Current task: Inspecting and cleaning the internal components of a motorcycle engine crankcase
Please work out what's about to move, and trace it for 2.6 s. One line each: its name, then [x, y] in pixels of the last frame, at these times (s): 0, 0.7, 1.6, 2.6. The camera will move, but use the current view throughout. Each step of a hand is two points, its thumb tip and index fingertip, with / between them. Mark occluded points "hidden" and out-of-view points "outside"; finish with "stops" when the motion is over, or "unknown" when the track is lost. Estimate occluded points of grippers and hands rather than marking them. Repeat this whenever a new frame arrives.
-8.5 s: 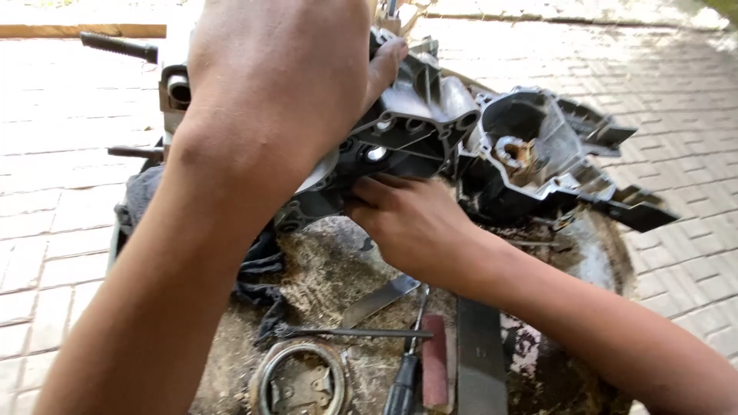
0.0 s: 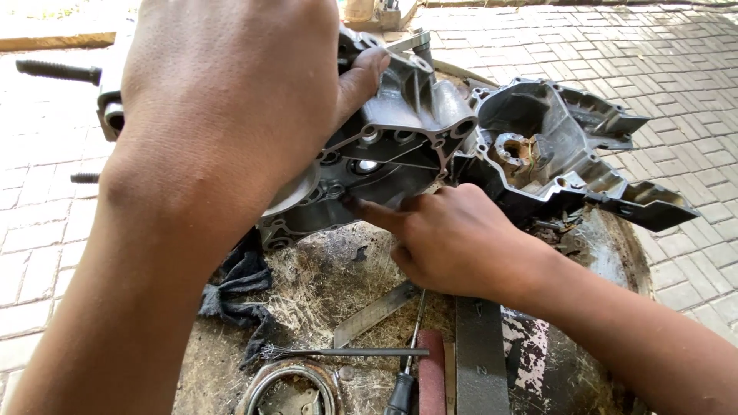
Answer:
grey metal crankcase half with studs: [334, 148] [349, 139] stops
left hand: [385, 56]/[304, 19] [401, 60]/[301, 32] stops
right hand: [400, 240]/[350, 200] [414, 237]/[366, 209] [413, 246]/[355, 204] [400, 220]/[396, 198]

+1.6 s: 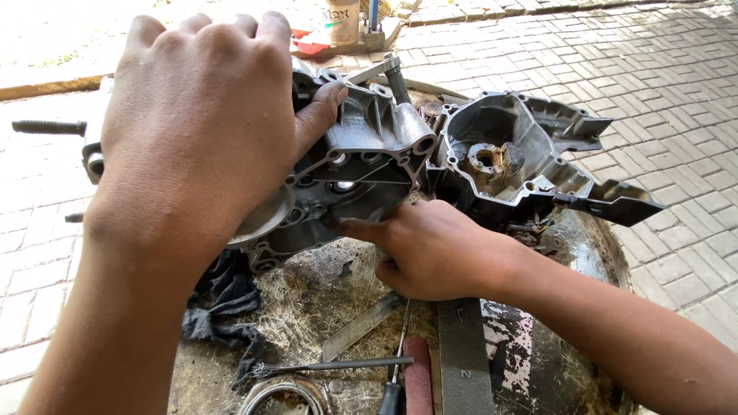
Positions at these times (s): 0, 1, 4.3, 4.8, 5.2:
grey metal crankcase half with studs: [316, 164] [315, 161] hidden hidden [304, 174]
right hand: [386, 258]/[330, 223] [371, 235]/[366, 214] [336, 244]/[323, 232] [332, 235]/[322, 226] [332, 245]/[319, 230]

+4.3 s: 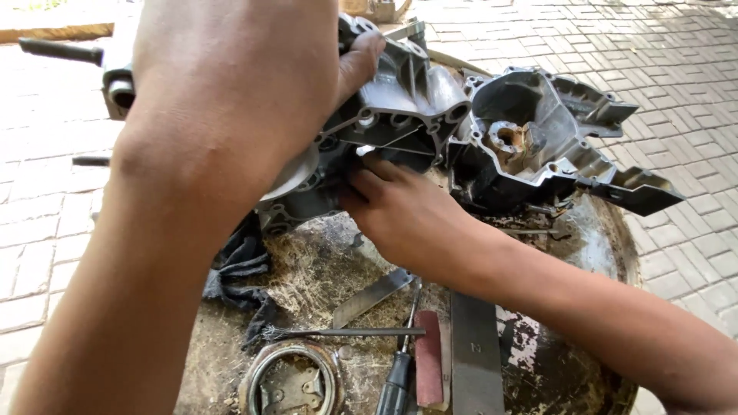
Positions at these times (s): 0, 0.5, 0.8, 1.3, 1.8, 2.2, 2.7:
right hand: [357, 211]/[343, 198] [354, 202]/[343, 192] [353, 212]/[339, 195] [352, 206]/[333, 194] [351, 210]/[330, 198] [349, 207]/[328, 193] [359, 206]/[327, 200]

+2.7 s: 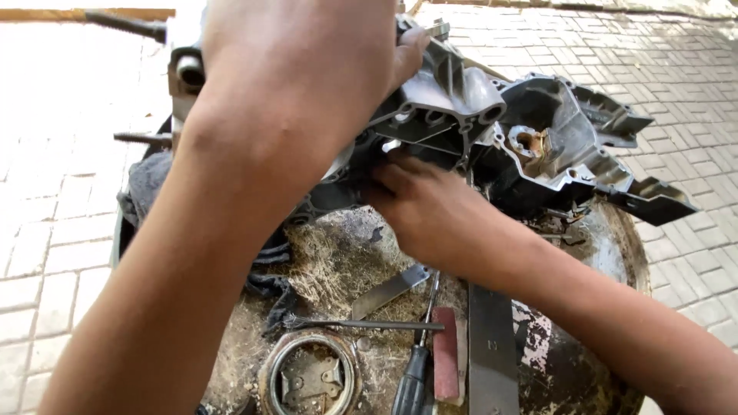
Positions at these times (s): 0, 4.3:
left hand: [428, 41]/[364, 33] [426, 44]/[360, 77]

